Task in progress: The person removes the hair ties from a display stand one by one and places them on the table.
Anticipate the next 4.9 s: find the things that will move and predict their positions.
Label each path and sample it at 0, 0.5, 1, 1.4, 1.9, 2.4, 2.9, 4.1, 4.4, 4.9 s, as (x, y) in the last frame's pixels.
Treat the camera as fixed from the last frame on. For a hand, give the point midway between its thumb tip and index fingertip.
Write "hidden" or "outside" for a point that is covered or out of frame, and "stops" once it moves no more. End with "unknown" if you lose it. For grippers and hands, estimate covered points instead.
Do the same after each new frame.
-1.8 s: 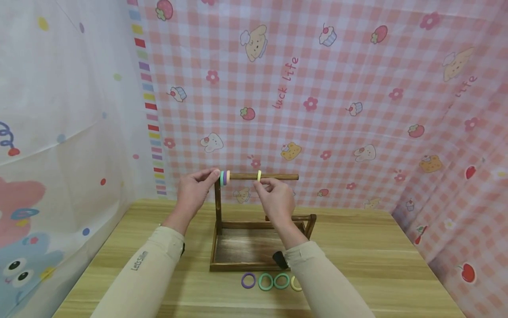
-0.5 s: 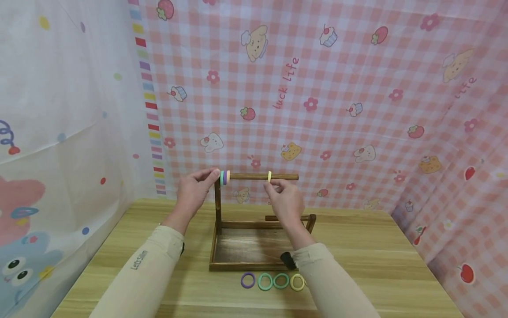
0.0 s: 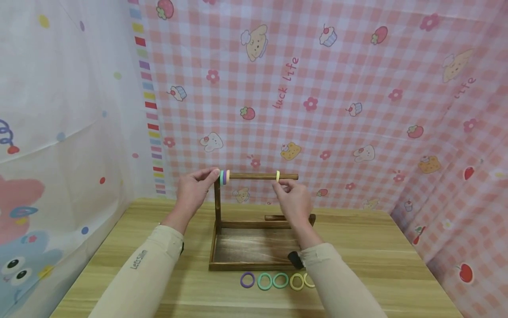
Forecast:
yellow hair tie: (278, 177) (284, 177) (291, 176) (295, 177) (299, 178) (296, 185) (272, 199) (232, 261) (229, 277) (230, 278)
right hand: (272, 181) (278, 181) (285, 180) (289, 181) (292, 182) (289, 189) (269, 205) (237, 261) (234, 275) (236, 276)

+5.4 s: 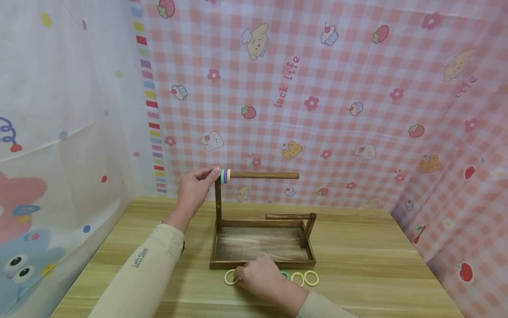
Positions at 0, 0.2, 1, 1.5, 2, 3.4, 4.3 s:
peach hair tie: (229, 174) (229, 174) (229, 174) (229, 174) (229, 175) (252, 176) (265, 175)
right hand: (236, 276) (234, 267) (230, 185) (226, 180) (225, 179) (250, 181) (262, 181)

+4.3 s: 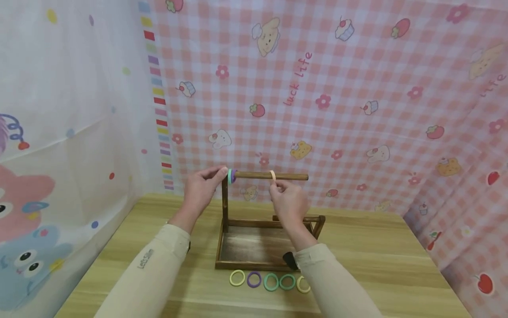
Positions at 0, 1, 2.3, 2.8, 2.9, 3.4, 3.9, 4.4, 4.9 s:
peach hair tie: (273, 176) (295, 176) (311, 181) (297, 192) (289, 195) (255, 221) (234, 256) (222, 273) (220, 280)
right hand: (270, 181) (295, 181) (306, 185) (292, 197) (286, 200) (257, 225) (238, 256) (226, 271) (228, 271)

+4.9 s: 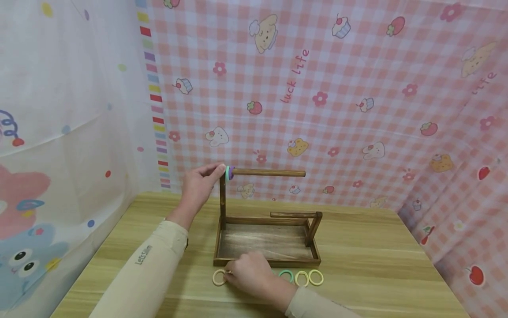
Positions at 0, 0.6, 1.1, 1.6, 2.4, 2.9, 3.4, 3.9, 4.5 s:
purple hair tie: (231, 173) (231, 173) (231, 173) (231, 173) (231, 173) (230, 174) (230, 174) (234, 175) (247, 174)
right hand: (227, 268) (229, 259) (230, 211) (232, 182) (227, 181) (228, 180) (227, 180) (232, 179) (245, 178)

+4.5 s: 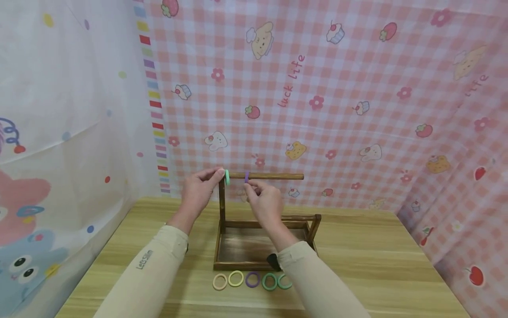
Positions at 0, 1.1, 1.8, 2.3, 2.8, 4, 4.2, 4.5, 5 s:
purple hair tie: (246, 178) (269, 178) (283, 178) (295, 177) (303, 178) (296, 195) (288, 201) (267, 216) (230, 244)
right hand: (244, 182) (267, 182) (282, 181) (292, 182) (300, 182) (291, 201) (283, 207) (267, 221) (233, 248)

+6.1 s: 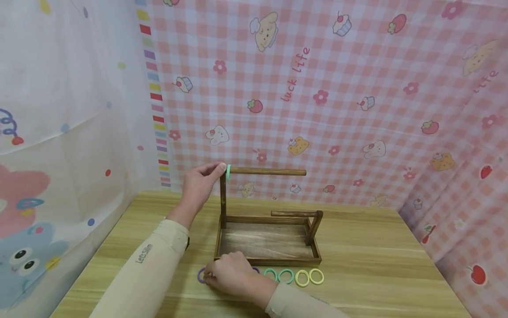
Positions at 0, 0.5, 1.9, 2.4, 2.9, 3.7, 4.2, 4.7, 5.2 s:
mint green hair tie: (229, 171) (229, 171) (228, 172) (231, 171) (238, 172) (258, 171) (272, 173) (286, 173) (295, 172)
right hand: (206, 272) (207, 268) (227, 177) (228, 177) (236, 177) (259, 178) (270, 178) (285, 178) (297, 177)

